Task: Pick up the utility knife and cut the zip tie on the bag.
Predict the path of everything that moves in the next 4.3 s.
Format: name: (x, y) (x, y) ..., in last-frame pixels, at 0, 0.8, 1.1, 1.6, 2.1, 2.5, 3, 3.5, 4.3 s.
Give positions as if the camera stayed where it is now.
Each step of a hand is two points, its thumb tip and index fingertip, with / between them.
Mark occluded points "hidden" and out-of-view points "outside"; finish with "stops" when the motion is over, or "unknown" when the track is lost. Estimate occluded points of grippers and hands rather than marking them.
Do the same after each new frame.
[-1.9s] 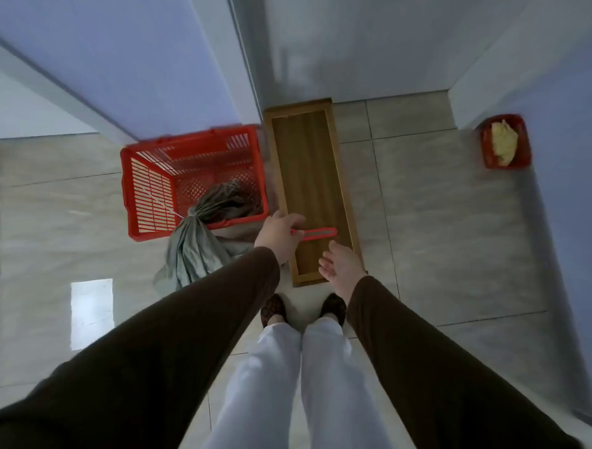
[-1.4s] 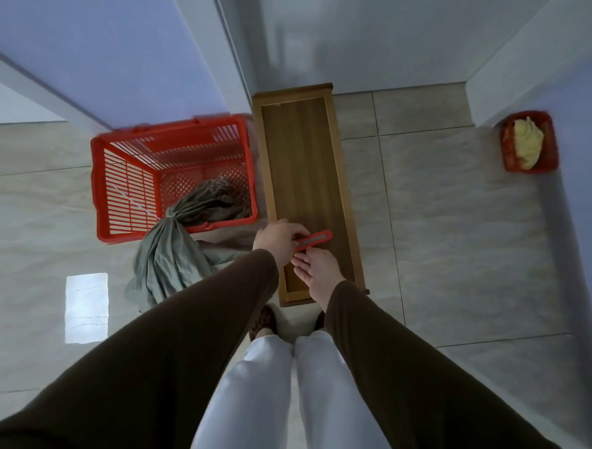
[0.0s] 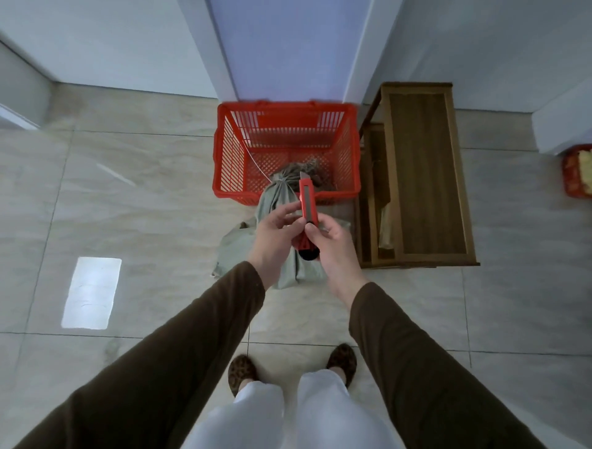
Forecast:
red utility knife: (308, 218) (309, 193) (301, 192) (296, 192) (301, 195) (281, 206) (281, 211) (283, 211) (286, 213)
gray-green woven sack: (276, 236) (276, 236) (283, 236) (283, 235) (286, 237) (280, 238) (281, 240) (282, 241) (283, 246)
white zip tie: (269, 180) (269, 180) (269, 180) (262, 177) (260, 194) (244, 183) (246, 183) (249, 185) (264, 183)
left hand: (303, 221)/(308, 206) (266, 185)/(258, 183) (273, 200)/(269, 188) (276, 194)/(255, 168) (286, 203)/(283, 185) (262, 194)/(257, 188) (261, 196)/(258, 187) (267, 196)/(263, 190) (274, 200)/(273, 193)
right hand: (308, 223)/(304, 212) (307, 193)/(306, 193) (288, 187)/(294, 189) (281, 202)/(279, 191) (281, 204)/(281, 196) (280, 203)/(283, 212) (279, 207)/(285, 216) stops

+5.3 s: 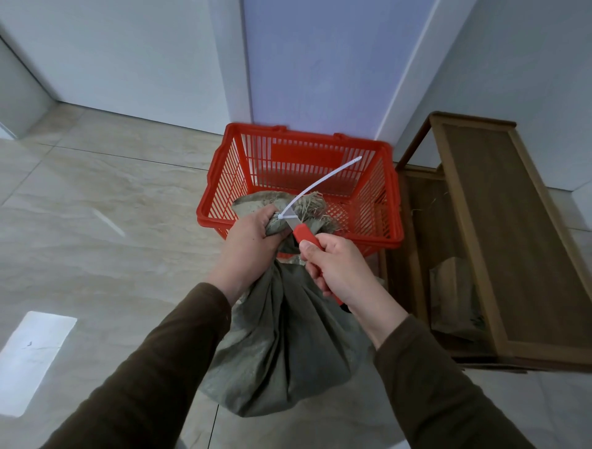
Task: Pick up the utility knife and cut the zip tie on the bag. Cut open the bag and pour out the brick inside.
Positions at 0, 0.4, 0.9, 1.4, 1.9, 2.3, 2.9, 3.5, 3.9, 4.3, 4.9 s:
red utility knife: (317, 259) (318, 265) (343, 250) (332, 245) (338, 232) (319, 229) (379, 184) hidden hidden hidden hidden
gray-green woven sack: (282, 310) (278, 312) (275, 306) (290, 308) (280, 291) (270, 287) (273, 182) hidden hidden hidden hidden
white zip tie: (290, 206) (290, 214) (243, 207) (271, 204) (133, 204) (121, 244) (103, 303) stops
left hand: (288, 226)/(291, 221) (282, 231)/(283, 230) (286, 226)/(283, 213) (298, 201)/(311, 181) (157, 191)/(162, 174) (225, 185)/(240, 197) (261, 198)/(264, 176) unknown
right hand: (303, 243)/(303, 262) (305, 248)/(303, 266) (321, 230)/(318, 248) (293, 229)/(313, 208) (308, 214)/(314, 205) (284, 217)/(297, 197) (360, 77)/(353, 116) unknown

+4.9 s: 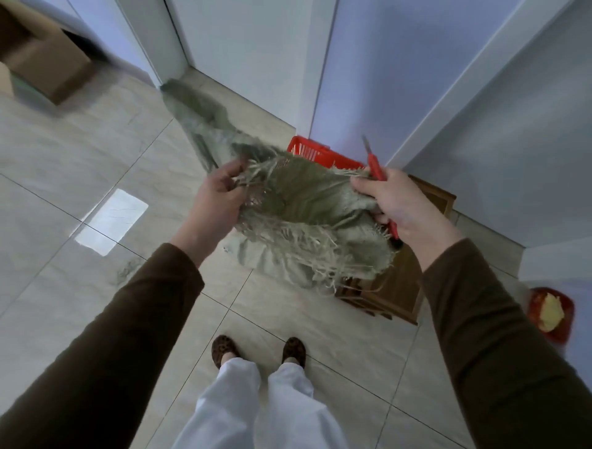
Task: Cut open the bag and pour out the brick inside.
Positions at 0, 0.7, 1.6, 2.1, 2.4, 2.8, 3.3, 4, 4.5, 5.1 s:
red utility knife: (381, 190) (357, 202) (372, 213) (380, 218) (338, 270) (344, 282) (348, 284) (339, 275) (338, 266) (338, 266)
gray-green woven sack: (301, 213) (305, 227) (299, 236) (311, 232) (313, 227) (316, 229) (316, 229) (318, 229) (318, 223) (324, 229)
left hand: (253, 187)/(265, 171) (317, 263)/(317, 263) (306, 273)/(307, 268) (314, 262)/(317, 263) (315, 260)/(320, 264) (312, 261)/(315, 269) (310, 260)/(315, 266) (315, 259)/(320, 262) (315, 259)/(317, 252) (315, 262)/(319, 266)
right hand: (349, 176)/(350, 178) (333, 189)/(335, 200) (310, 265)/(330, 235) (353, 225)/(369, 206) (325, 280)/(329, 264) (350, 285)/(339, 275) (353, 285)/(339, 277) (351, 277)/(341, 272) (332, 267)/(336, 257) (333, 267)/(335, 263)

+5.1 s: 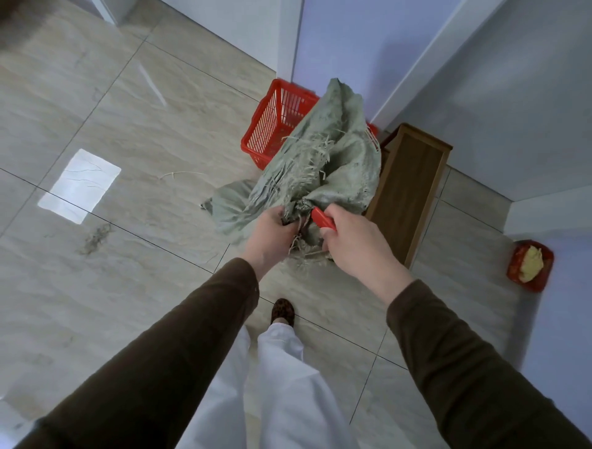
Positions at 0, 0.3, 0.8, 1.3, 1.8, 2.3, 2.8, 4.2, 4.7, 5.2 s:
red utility knife: (327, 223) (345, 195) (389, 189) (323, 213) (380, 202) (337, 174) (306, 155) (300, 202) (303, 183) (324, 194)
gray-green woven sack: (310, 181) (304, 188) (311, 192) (296, 198) (310, 198) (295, 208) (288, 228) (296, 230) (299, 230) (308, 249)
left hand: (300, 220)/(304, 224) (274, 223)/(285, 222) (283, 202)/(296, 200) (263, 178)/(219, 130) (269, 189)/(266, 189) (242, 203)/(251, 188) (250, 157)/(255, 159) (274, 144)/(281, 166) (279, 149)/(285, 155) (299, 166)/(310, 170)
right hand: (320, 224)/(322, 220) (334, 204)/(336, 198) (361, 198)/(368, 195) (306, 215)/(305, 216) (353, 197)/(350, 193) (296, 181)/(350, 138) (281, 156)/(283, 172) (299, 213)/(300, 213) (298, 185)/(297, 187) (319, 193)/(311, 194)

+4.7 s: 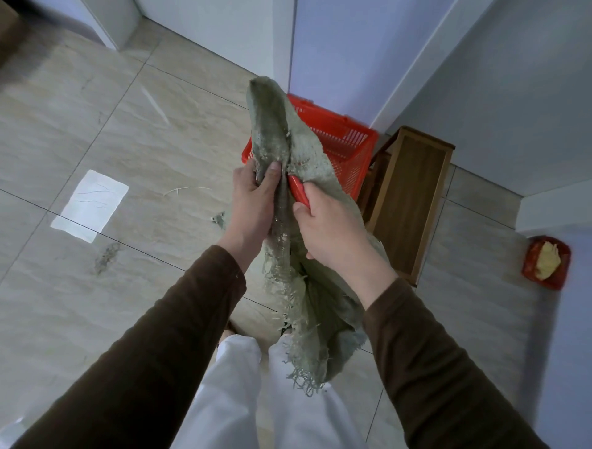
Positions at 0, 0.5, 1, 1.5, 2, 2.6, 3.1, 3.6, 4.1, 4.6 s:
red utility knife: (301, 196) (323, 206) (374, 159) (344, 150) (363, 169) (315, 216) (328, 210) (366, 143) (328, 194) (345, 138)
gray-green woven sack: (301, 243) (311, 261) (316, 247) (303, 253) (307, 257) (311, 264) (313, 259) (311, 268) (293, 239) (306, 229)
left hand: (275, 163)/(282, 168) (297, 178)/(309, 181) (281, 161)/(292, 165) (247, 173)/(261, 172) (284, 172)/(290, 175) (292, 170)/(297, 177) (306, 187)/(304, 177) (274, 218)/(272, 222) (283, 169)/(295, 174) (288, 171)/(288, 158)
right hand: (296, 198)/(295, 200) (318, 205)/(310, 206) (332, 166)/(366, 139) (319, 159)/(318, 165) (341, 166)/(347, 167) (313, 207)/(311, 232) (321, 191)/(310, 200) (365, 127)/(352, 145) (297, 203)/(314, 185) (311, 150)/(320, 132)

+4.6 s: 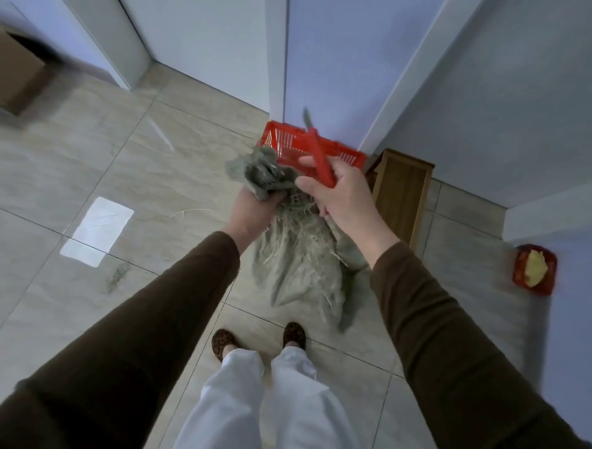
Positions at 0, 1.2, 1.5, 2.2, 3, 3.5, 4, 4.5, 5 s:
red utility knife: (323, 167) (393, 142) (360, 130) (455, 100) (319, 139) (317, 126) (340, 95) (341, 9) outside
gray-green woven sack: (298, 241) (298, 185) (309, 156) (317, 162) (237, 119) (234, 119) (253, 97) (287, 61) (283, 33)
left hand: (281, 193)/(280, 183) outside (355, 8)/outside (325, 44)/(316, 50) (221, 121)/(209, 105) (121, 149)/(128, 151) (205, 8)/outside (268, 3)/outside (225, 88)/(219, 107)
right hand: (296, 177)/(304, 163) (315, 165)/(350, 96) (351, 44)/(345, 46) (407, 96)/(415, 89) (302, 80)/(295, 93) (303, 90)/(297, 99) (326, 105)/(325, 101) (318, 17)/(323, 14) outside

